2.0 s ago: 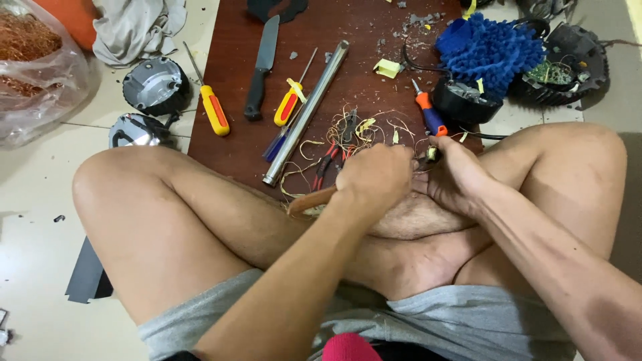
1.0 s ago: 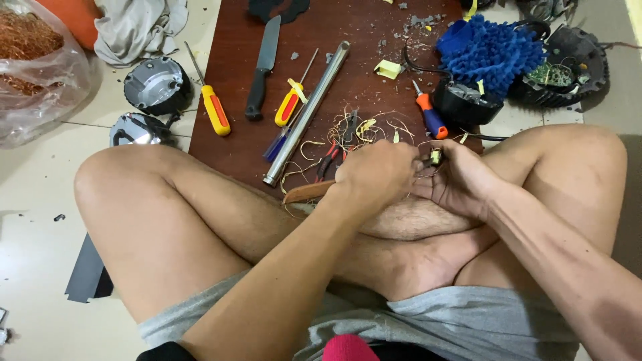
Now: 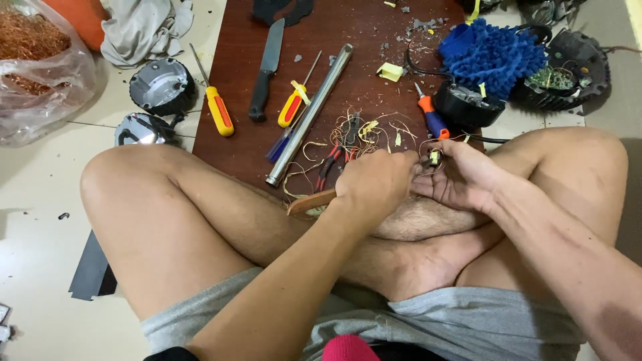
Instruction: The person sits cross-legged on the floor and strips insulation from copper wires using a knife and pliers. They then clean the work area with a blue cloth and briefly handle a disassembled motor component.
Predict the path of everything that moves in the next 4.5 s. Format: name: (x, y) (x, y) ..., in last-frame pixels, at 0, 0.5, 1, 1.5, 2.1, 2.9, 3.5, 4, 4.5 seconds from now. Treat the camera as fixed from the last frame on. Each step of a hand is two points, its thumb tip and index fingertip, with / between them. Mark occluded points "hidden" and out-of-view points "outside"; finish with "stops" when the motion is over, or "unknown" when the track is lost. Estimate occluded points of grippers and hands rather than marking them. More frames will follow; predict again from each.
small wooden-handled knife: (357, 188) (374, 191) (405, 191) (398, 195) (390, 199) (376, 166) (386, 193) stops
small black transformer coil with yellow tape: (433, 158) (430, 159) (448, 149) (443, 150) (440, 150) (450, 142) (445, 146) (443, 145) (439, 150)
left hand: (406, 171)/(408, 171) (408, 174)/(414, 182) (428, 167)/(431, 163) (425, 166)/(430, 167) (425, 174)/(418, 169) (409, 148)/(381, 153) (425, 163)/(412, 176) (429, 157)/(411, 177) (426, 163)/(409, 181)
right hand: (428, 141)/(422, 155) (427, 137)/(420, 156) (446, 132)/(434, 140) (443, 137)/(431, 146) (443, 139)/(431, 146) (457, 126)/(444, 131) (454, 126)/(437, 138) (452, 126)/(433, 141) (441, 128)/(427, 141)

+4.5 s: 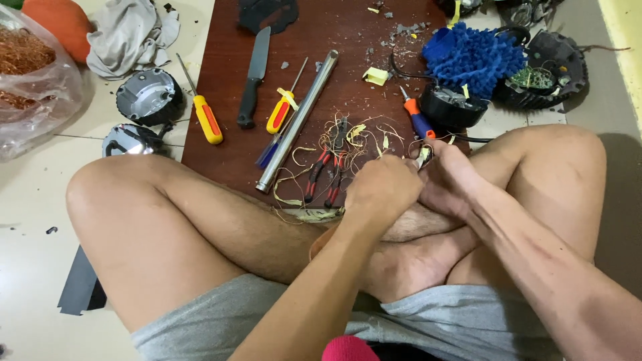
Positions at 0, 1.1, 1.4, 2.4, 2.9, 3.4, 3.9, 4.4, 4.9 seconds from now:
small wooden-handled knife: (373, 199) (372, 203) (376, 197) (364, 197) (372, 195) (364, 201) (381, 197) (388, 197) (360, 172)
left hand: (410, 167)/(396, 185) (404, 172)/(394, 188) (402, 175)/(408, 197) (400, 166)/(389, 179) (413, 172)/(410, 202) (404, 168)/(386, 181) (408, 176)/(411, 195) (411, 165)/(422, 190) (393, 154)/(363, 146)
right hand: (426, 132)/(413, 145) (422, 139)/(410, 153) (418, 138)/(408, 156) (422, 139)/(415, 153) (413, 145)/(408, 159) (421, 140)/(411, 151) (420, 141)/(411, 154) (422, 140)/(414, 151) (433, 127)/(411, 142)

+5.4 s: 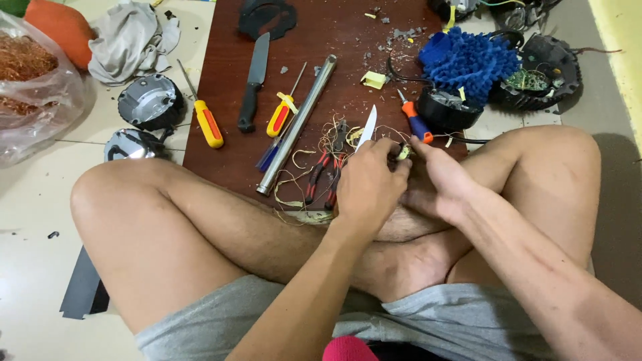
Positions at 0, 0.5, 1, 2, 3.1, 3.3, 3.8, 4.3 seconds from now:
small black transformer coil with yellow tape: (402, 152) (394, 166) (396, 178) (395, 164) (378, 157) (393, 161) (392, 170) (401, 169)
left hand: (404, 165)/(397, 155) (391, 183)/(382, 170) (391, 197)/(377, 183) (402, 175)/(396, 164) (372, 155)/(373, 159) (401, 149)/(398, 154) (393, 142)/(387, 155) (399, 179)/(390, 174)
right hand: (409, 129)/(393, 150) (388, 175)/(392, 168) (399, 183)/(393, 182) (409, 158)/(404, 166) (390, 169)/(404, 178) (407, 157)/(402, 164) (387, 182)/(392, 191) (399, 181)/(394, 161)

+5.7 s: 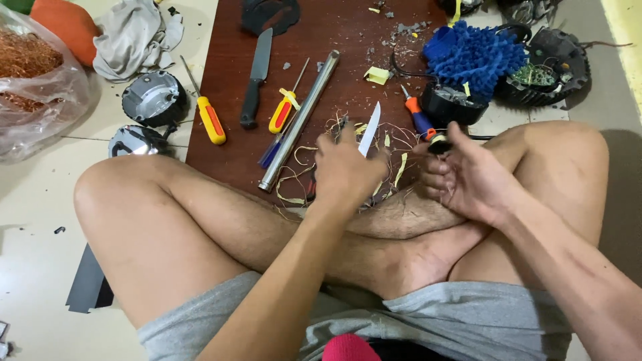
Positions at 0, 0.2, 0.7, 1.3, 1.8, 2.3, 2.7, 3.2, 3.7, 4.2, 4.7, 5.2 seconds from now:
small black transformer coil with yellow tape: (439, 145) (419, 152) (386, 147) (400, 137) (399, 148) (406, 142) (402, 142) (400, 133) (403, 168) (379, 136) (373, 163) (353, 131)
thin copper wire strands: hidden hidden (405, 154) (420, 146) (409, 159) (417, 149) (418, 156) (419, 151) (431, 149) (410, 147) (414, 140) (408, 147)
left hand: (383, 152)/(350, 129) (426, 172)/(425, 143) (386, 150)/(384, 142) (399, 144)/(404, 140) (396, 150)/(396, 151) (403, 140)/(408, 149) (398, 98)/(392, 132) (390, 117)/(404, 138) (417, 172)/(410, 190) (370, 123)/(376, 143) (370, 146)/(380, 168) (338, 124)/(350, 135)
right hand: (454, 113)/(429, 153) (442, 116)/(430, 157) (415, 159)/(410, 171) (424, 143)/(445, 167) (420, 156)/(415, 141) (430, 159)/(430, 176) (423, 162)/(416, 175) (422, 142)/(421, 157) (445, 115)/(436, 135) (451, 132)/(461, 145) (473, 84)/(490, 94) (468, 118)/(484, 121)

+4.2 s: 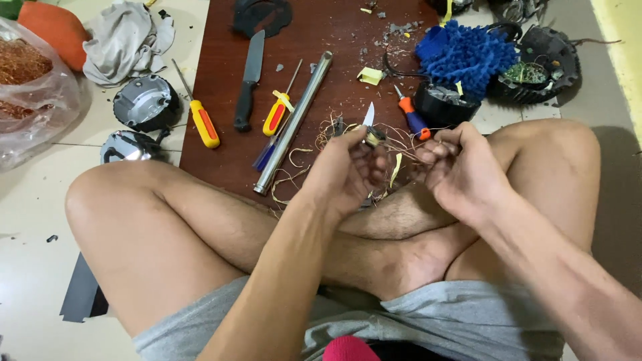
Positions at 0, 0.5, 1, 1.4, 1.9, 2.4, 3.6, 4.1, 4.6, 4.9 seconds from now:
small black transformer coil with yellow tape: (373, 137) (368, 165) (347, 132) (343, 141) (339, 152) (343, 149) (295, 161) (332, 155) (336, 161) (337, 161)
thin copper wire strands: (403, 148) (408, 141) (402, 148) (445, 142) (410, 143) (374, 143) (378, 140) (392, 136) (390, 140) (389, 141)
left hand: (363, 125)/(370, 145) (364, 148)/(374, 169) (332, 126)/(344, 137) (364, 198)/(355, 217) (341, 155)/(337, 144) (352, 150)/(342, 141) (289, 146)/(295, 160) (320, 150)/(326, 161) (325, 153)/(337, 170) (325, 155)/(332, 167)
right hand: (444, 132)/(454, 146) (464, 86)/(481, 95) (461, 119)/(476, 122) (552, 62)/(572, 56) (425, 129)/(445, 98) (383, 140)/(381, 147) (427, 111)/(410, 139) (414, 111)/(421, 115) (346, 160)/(349, 166) (356, 159)/(350, 164)

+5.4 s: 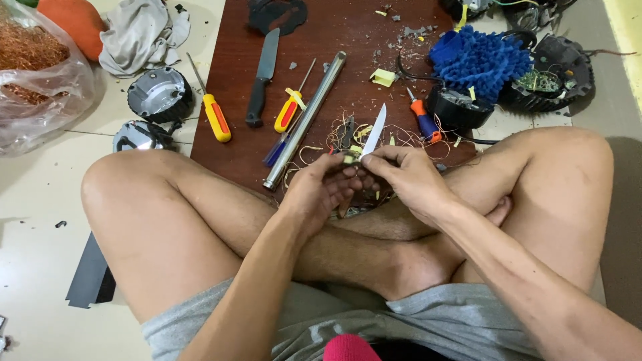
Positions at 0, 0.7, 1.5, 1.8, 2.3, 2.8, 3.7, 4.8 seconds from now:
small black transformer coil with yellow tape: (347, 160) (337, 163) (348, 166) (353, 166) (383, 159) (420, 149) (356, 148) (437, 147)
thin copper wire strands: (401, 140) (391, 139) (422, 147) (414, 146) (407, 124) (418, 103) (341, 146) (364, 125)
left hand: (343, 153)/(347, 162) (327, 166)/(334, 163) (339, 163)/(354, 167) (345, 163)/(358, 168) (421, 160)/(370, 114) (351, 67)/(378, 75) (305, 128)/(331, 137) (217, 98)/(249, 103)
right hand: (365, 158)/(362, 165) (389, 141)/(402, 127) (560, 51)/(543, 56) (419, 145)/(471, 120) (427, 103)/(416, 124) (489, 26)/(443, 52) (403, 107)/(375, 130) (521, 36)/(505, 68)

